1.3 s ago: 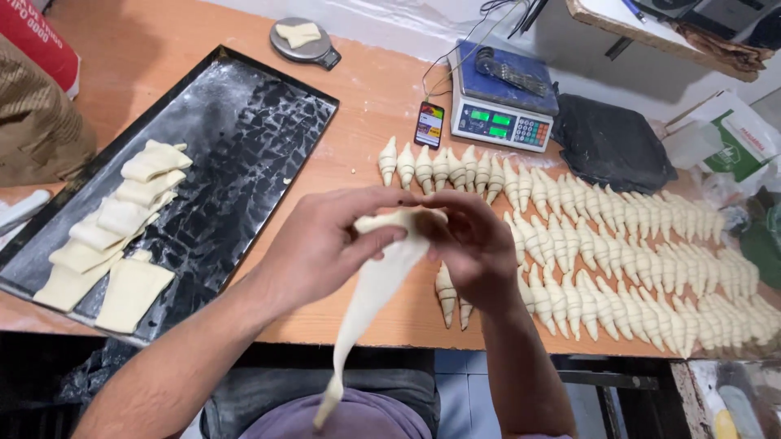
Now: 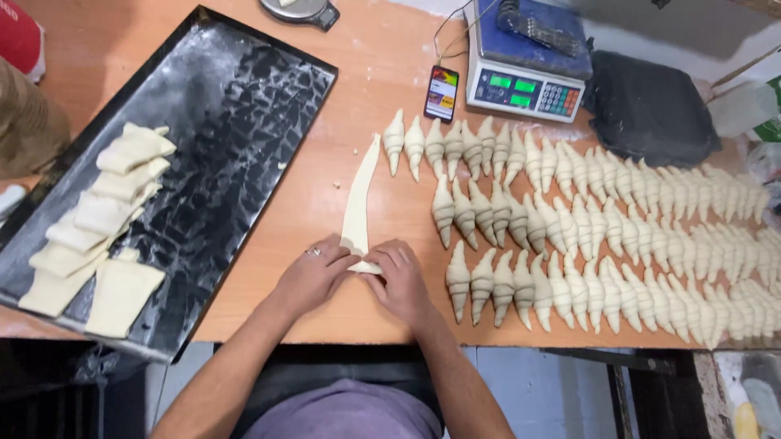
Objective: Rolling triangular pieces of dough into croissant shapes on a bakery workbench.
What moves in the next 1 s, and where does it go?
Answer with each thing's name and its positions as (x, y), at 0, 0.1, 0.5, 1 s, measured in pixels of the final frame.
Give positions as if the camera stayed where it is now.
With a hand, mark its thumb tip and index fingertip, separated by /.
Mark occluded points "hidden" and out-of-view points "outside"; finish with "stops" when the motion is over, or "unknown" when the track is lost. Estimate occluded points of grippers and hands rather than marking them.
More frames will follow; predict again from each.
long triangular piece of dough: (356, 219) (356, 220) (355, 215) (355, 241)
left hand: (348, 268)/(353, 243) (343, 281)/(354, 264) (348, 275)/(344, 227) (337, 289)/(345, 263)
right hand: (361, 277)/(368, 257) (362, 277)/(364, 258) (345, 271)/(363, 227) (368, 290)/(367, 266)

